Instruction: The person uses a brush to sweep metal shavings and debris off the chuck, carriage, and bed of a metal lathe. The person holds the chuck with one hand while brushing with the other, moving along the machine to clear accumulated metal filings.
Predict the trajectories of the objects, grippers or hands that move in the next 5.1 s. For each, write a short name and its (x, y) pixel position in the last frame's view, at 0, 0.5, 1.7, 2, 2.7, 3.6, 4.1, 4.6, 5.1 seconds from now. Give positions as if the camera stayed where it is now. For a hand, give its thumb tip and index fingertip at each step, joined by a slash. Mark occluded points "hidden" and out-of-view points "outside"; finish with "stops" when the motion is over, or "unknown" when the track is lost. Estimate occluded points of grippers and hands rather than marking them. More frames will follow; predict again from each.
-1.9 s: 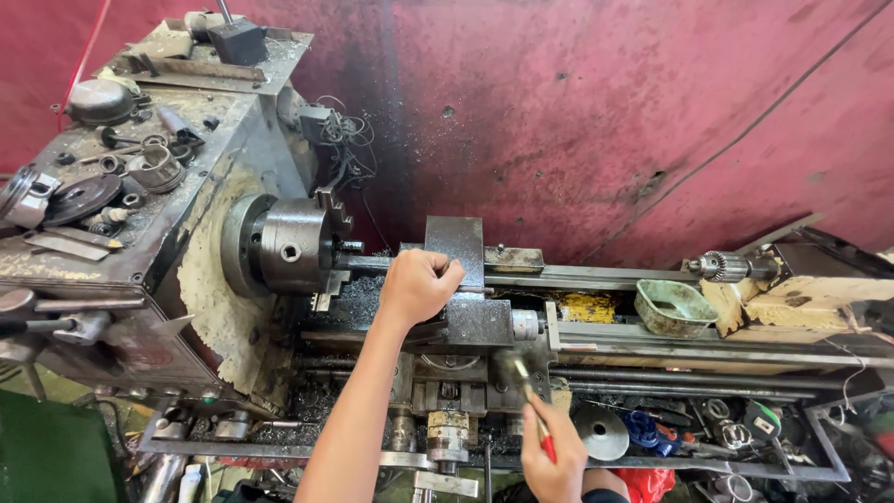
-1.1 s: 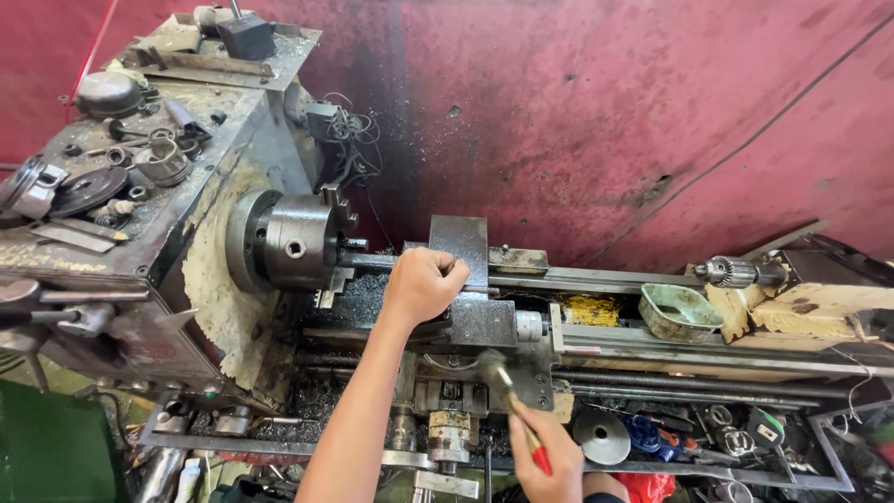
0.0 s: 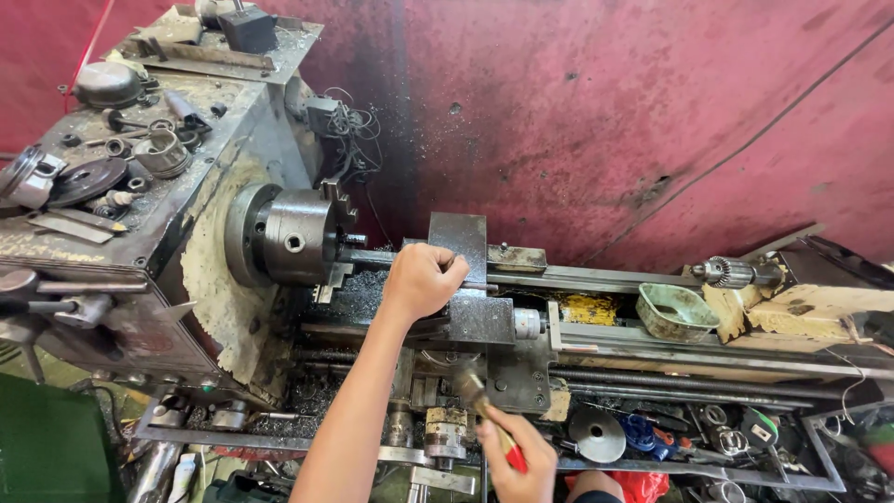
paintbrush with red-tipped wooden handle: (489, 416) (525, 402) (500, 381) (491, 380) (492, 385) (476, 408) (477, 408) (459, 397) (451, 394)
right hand: (483, 430)/(485, 412) (526, 410)/(528, 401) (507, 374)/(496, 386) (497, 375)/(488, 389) (495, 386)/(487, 394) (472, 404)/(463, 418) (477, 405)/(472, 424) (455, 395)/(449, 408) (443, 399)/(436, 390)

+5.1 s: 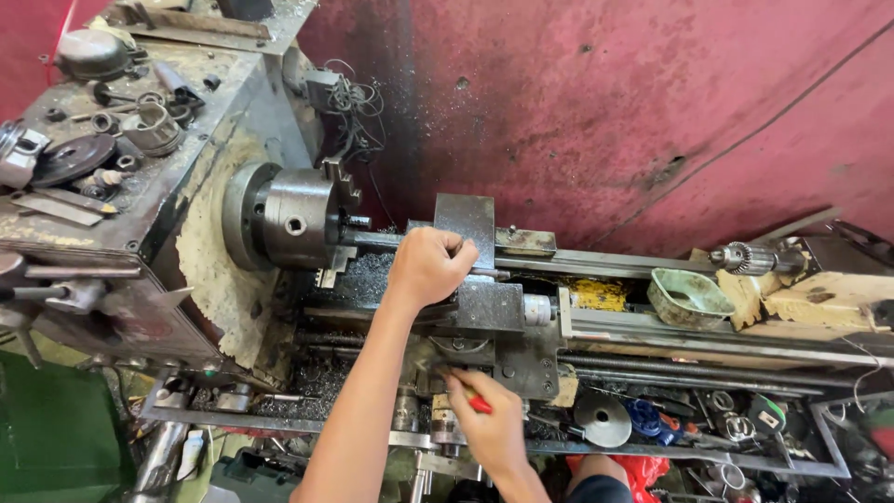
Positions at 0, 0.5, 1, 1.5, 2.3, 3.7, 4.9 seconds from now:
paintbrush with red-tipped wooden handle: (458, 383) (558, 376) (550, 374) (547, 378) (472, 411) (468, 407) (438, 417)
right hand: (450, 388)/(443, 379) (564, 377)/(557, 381) (550, 374)/(545, 370) (549, 376)/(545, 374) (470, 428)/(471, 396) (467, 425)/(460, 399) (430, 429)/(426, 415)

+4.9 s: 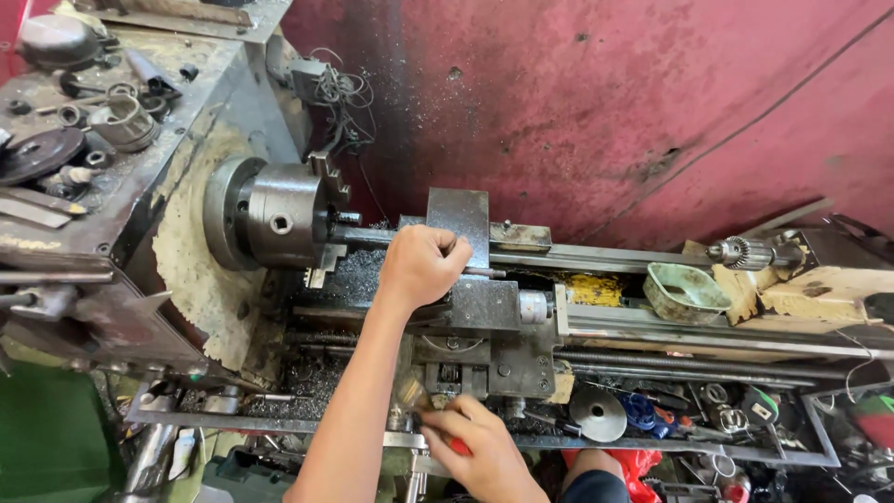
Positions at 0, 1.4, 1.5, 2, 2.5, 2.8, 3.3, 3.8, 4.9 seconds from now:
paintbrush with red-tipped wooden handle: (433, 421) (528, 403) (524, 402) (530, 400) (543, 393) (517, 391) (521, 389) (521, 390) (543, 395)
right hand: (425, 434)/(420, 419) (525, 416)/(520, 393) (521, 418)/(515, 394) (525, 413)/(525, 394) (540, 399)/(537, 389) (516, 401)/(511, 392) (520, 400)/(515, 391) (511, 392)/(514, 377) (537, 402)/(544, 386)

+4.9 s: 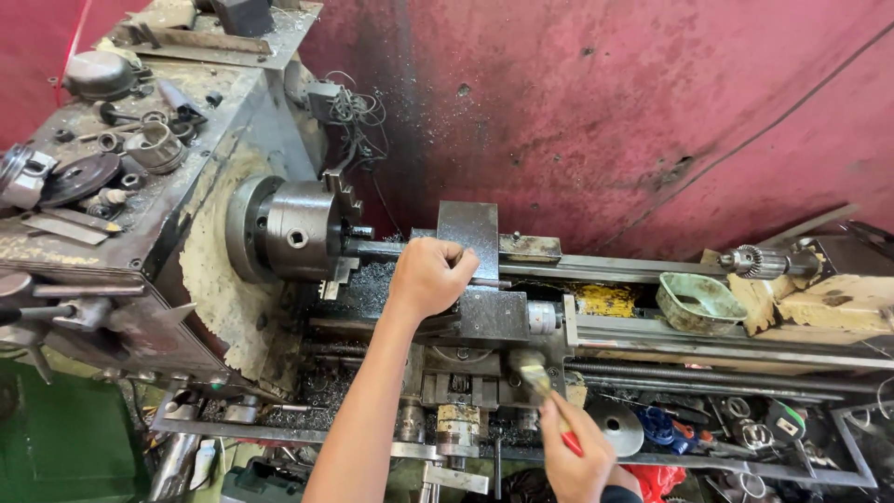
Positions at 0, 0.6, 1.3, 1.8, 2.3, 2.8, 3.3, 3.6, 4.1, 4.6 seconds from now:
paintbrush with red-tipped wooden handle: (552, 402) (552, 407) (561, 381) (536, 424) (535, 390) (555, 366) (537, 422) (541, 361) (554, 407) (535, 399)
right hand: (546, 410)/(553, 394) (552, 406)/(551, 401) (555, 391)/(553, 370) (528, 431)/(522, 414) (530, 394)/(524, 383) (547, 368)/(548, 352) (531, 426)/(524, 416) (529, 365)/(532, 347) (555, 413)/(542, 401) (532, 407)/(522, 390)

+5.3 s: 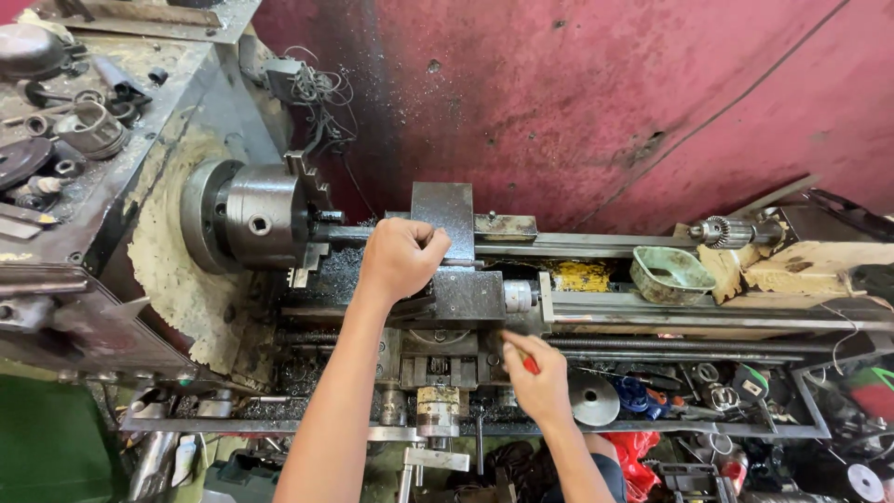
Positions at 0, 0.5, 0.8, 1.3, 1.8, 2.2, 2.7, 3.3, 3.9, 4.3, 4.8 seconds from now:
paintbrush with red-tipped wooden handle: (514, 347) (538, 384) (543, 398) (551, 397) (534, 347) (558, 371) (522, 376) (521, 369) (520, 367) (527, 336) (540, 348)
right hand: (507, 348)/(501, 333) (538, 394)/(528, 378) (540, 405)/(533, 393) (549, 404)/(538, 393) (526, 350)/(520, 334) (560, 380)/(550, 365) (515, 385)/(510, 371) (515, 366)/(510, 356) (515, 370)/(512, 360) (517, 340)/(519, 323) (533, 353)/(529, 335)

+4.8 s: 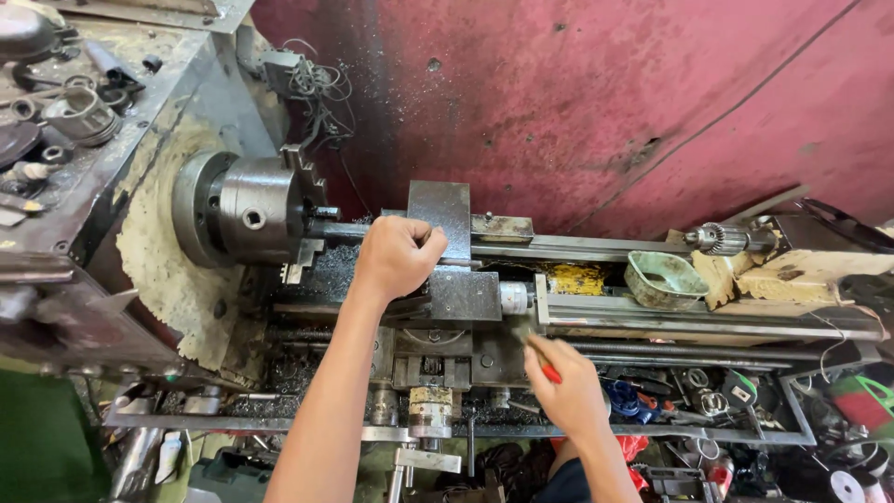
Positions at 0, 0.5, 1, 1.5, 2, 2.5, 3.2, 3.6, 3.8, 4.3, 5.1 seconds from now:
paintbrush with red-tipped wooden handle: (535, 351) (531, 390) (529, 343) (545, 347) (547, 387) (553, 362) (560, 382) (547, 359) (546, 399) (531, 411) (510, 437)
right hand: (528, 356)/(524, 337) (527, 394)/(522, 387) (523, 349)/(525, 334) (537, 353)/(541, 330) (547, 390)/(536, 387) (549, 368)/(544, 356) (558, 382)/(551, 376) (543, 372)/(539, 353) (545, 405)/(535, 399) (525, 417)/(517, 400) (507, 439)/(502, 433)

